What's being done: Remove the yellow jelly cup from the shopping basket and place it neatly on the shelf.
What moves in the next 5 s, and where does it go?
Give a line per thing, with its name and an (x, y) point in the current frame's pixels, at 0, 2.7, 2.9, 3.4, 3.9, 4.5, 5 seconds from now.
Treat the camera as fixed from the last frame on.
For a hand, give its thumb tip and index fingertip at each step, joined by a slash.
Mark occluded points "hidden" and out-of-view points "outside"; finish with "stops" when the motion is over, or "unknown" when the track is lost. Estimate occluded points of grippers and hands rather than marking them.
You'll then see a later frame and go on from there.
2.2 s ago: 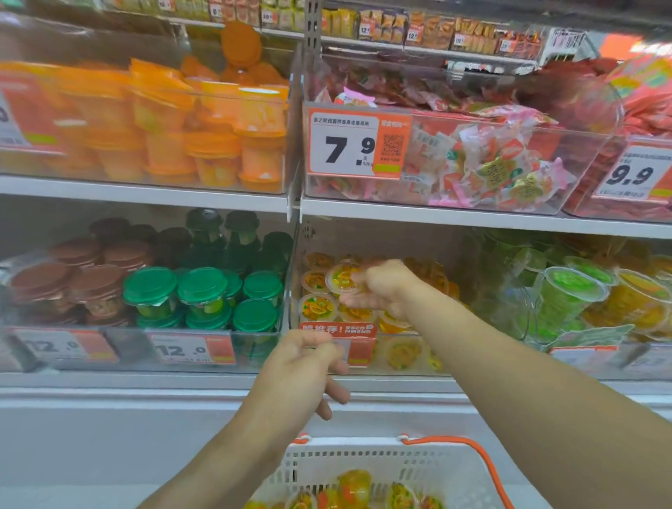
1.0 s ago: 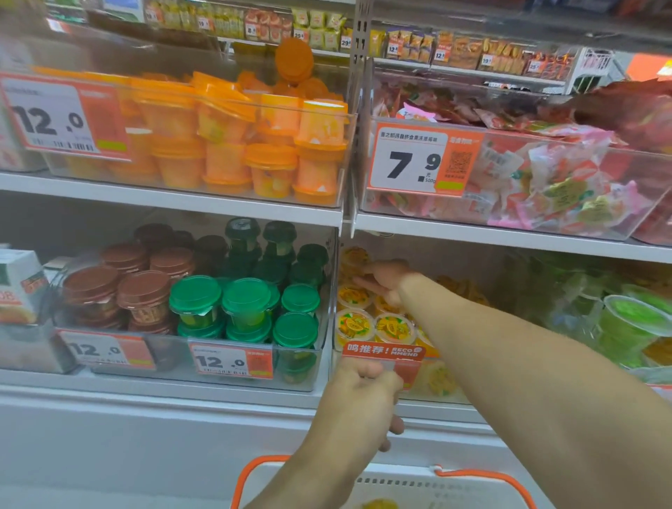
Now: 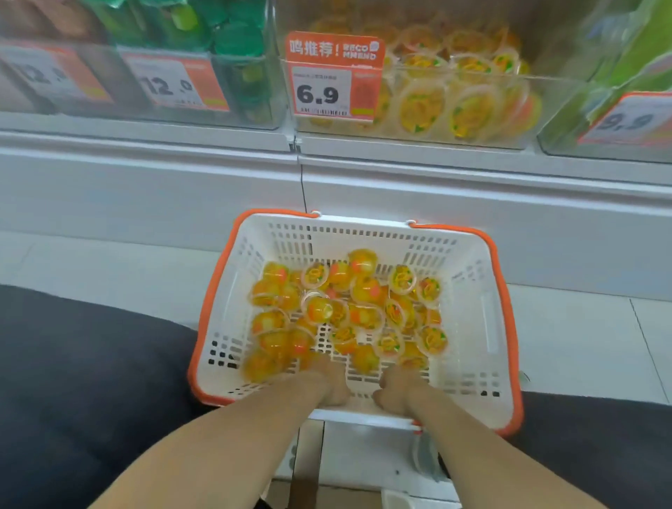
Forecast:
yellow jelly cup: hidden (294, 52) (298, 47) (342, 3) (334, 11) stops
yellow jelly cup: hidden hidden (262, 140) (285, 149) (296, 131) (276, 48) (332, 44)
right hand: (374, 393)/(385, 394) outside/(310, 63) (307, 17)/(305, 15) (362, 8)/(354, 8) (348, 13)/(342, 22) (280, 24)/(291, 26) (345, 35)/(346, 48)

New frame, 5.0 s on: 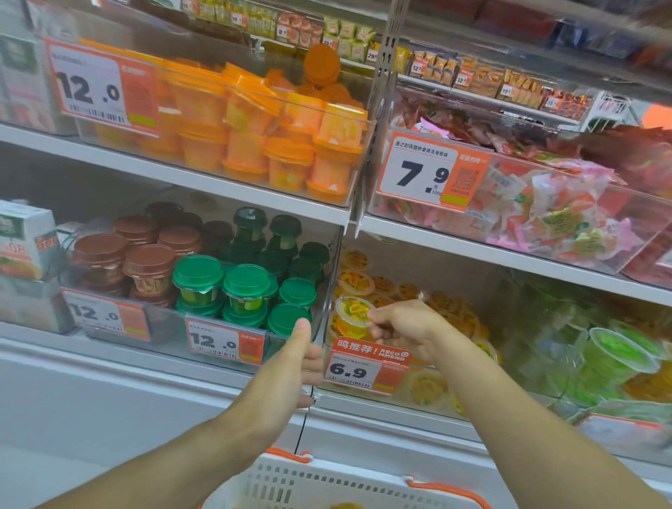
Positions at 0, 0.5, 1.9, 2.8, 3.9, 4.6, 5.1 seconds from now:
yellow jelly cup: hidden hidden outside outside (448, 475) (437, 336) (399, 282)
yellow jelly cup: hidden hidden outside outside outside (348, 452) (374, 449)
left hand: (300, 316)/(329, 346) (300, 324)/(329, 362) outside outside (430, 448)/outside (372, 392)/(375, 413) (375, 388)/(391, 411)
right hand: (367, 317)/(366, 323) (361, 312)/(361, 320) outside outside (427, 482)/(433, 440) (417, 348)/(438, 311) (380, 279)/(401, 276)

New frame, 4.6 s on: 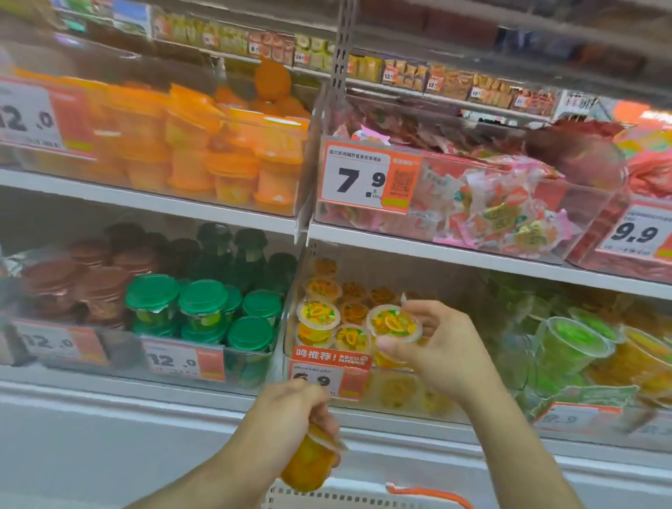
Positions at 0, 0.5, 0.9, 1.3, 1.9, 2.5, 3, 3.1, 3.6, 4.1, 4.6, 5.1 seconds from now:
yellow jelly cup: (393, 334) (369, 284) (354, 275) stops
yellow jelly cup: (312, 459) (334, 451) (326, 440) (319, 381) (373, 304) (363, 296) (354, 292) (352, 293) (358, 295) stops
left hand: (328, 395)/(331, 416) (331, 391)/(345, 413) (320, 384)/(330, 404) (313, 357)/(311, 339) (323, 364)/(314, 327) (320, 364)/(315, 344) (334, 388)/(322, 369) (331, 392)/(319, 373) (328, 442)/(320, 449) outside outside outside
right hand: (372, 347)/(396, 309) (349, 282)/(372, 278) (352, 287)/(368, 267) (317, 411)/(315, 355) (364, 314)/(378, 287) (346, 312)/(368, 278) (339, 310)/(345, 262) (335, 312)/(344, 264) (382, 306)/(379, 293) outside outside outside

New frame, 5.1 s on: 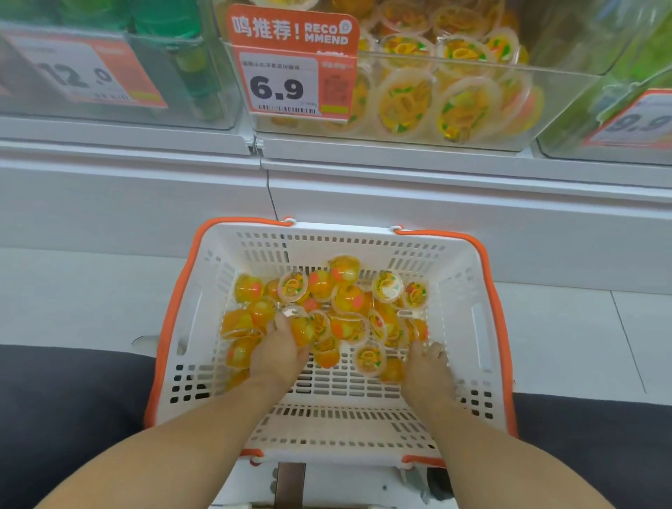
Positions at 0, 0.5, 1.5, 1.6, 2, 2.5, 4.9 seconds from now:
yellow jelly cup: (397, 367) (390, 380) outside outside (361, 11) (356, 11) (356, 11)
yellow jelly cup: (299, 331) (322, 354) (301, 173) (297, 172) (299, 157) (303, 104) hidden
left hand: (307, 344)/(284, 324) (327, 356)/(317, 335) (349, 68)/(362, 102) (326, 96)/(332, 100) (286, 51)/(296, 68) outside (264, 368)/(277, 337)
right hand: (418, 378)/(416, 345) (378, 347)/(389, 358) outside outside (329, 13)/outside outside (354, 367)/(352, 362)

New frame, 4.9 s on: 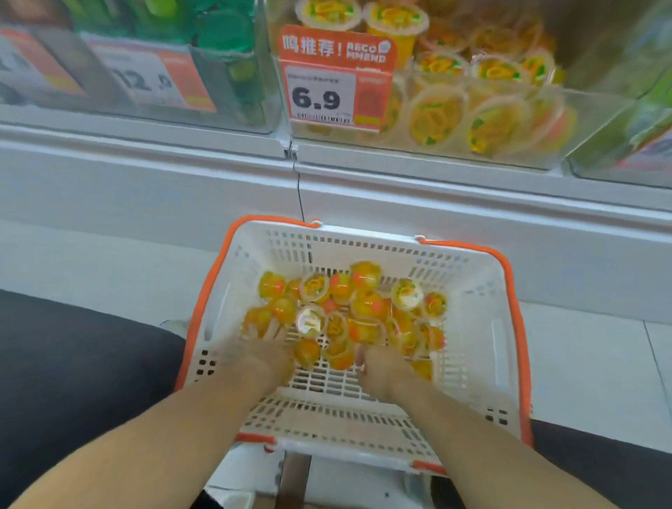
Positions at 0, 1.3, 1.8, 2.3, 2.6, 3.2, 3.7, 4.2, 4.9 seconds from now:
yellow jelly cup: hidden (391, 274) (436, 136) (457, 21) (451, 20) outside outside stops
yellow jelly cup: hidden (303, 287) (368, 194) (347, 167) (350, 181) (377, 150) (421, 21) (460, 46) (460, 37)
left hand: (276, 364)/(291, 336) (345, 274)/(343, 305) (427, 91)/(434, 147) (405, 127)/(385, 126) (362, 156)/(384, 151) (391, 108)/(423, 112) outside/(420, 16) (385, 62)/(407, 103) (388, 100)/(403, 127)
right hand: (362, 373)/(361, 368) (384, 260)/(370, 267) (431, 151)/(429, 83) (438, 23)/(476, 1) (439, 15)/(465, 16) outside (415, 34)/outside (440, 72)/(454, 8) (455, 62)/(480, 3)

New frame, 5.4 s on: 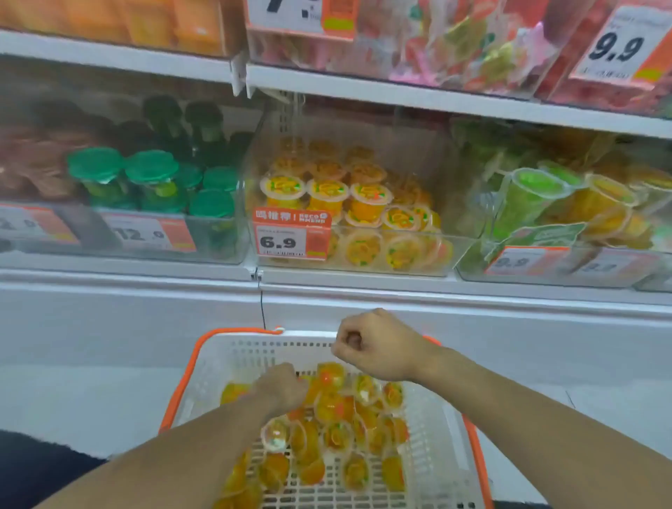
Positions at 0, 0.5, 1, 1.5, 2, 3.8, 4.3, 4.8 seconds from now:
yellow jelly cup: hidden hidden (362, 445) (341, 374) (347, 289) (383, 170) (381, 164) (381, 164)
yellow jelly cup: hidden hidden (244, 447) (292, 420) (311, 341) (349, 272) (361, 241) (403, 187)
left hand: (307, 380)/(297, 397) (243, 508)/(240, 478) (258, 459)/(255, 462) (308, 387)/(318, 413) (335, 267)/(362, 298) (357, 263)/(356, 260) (363, 239)/(370, 215) (362, 260)/(365, 252)
right hand: (333, 344)/(342, 355) outside (354, 451)/(354, 432) (334, 358)/(327, 368) (317, 321)/(326, 275) (398, 179)/(390, 173) (349, 279)/(350, 228) (387, 196)/(399, 180)

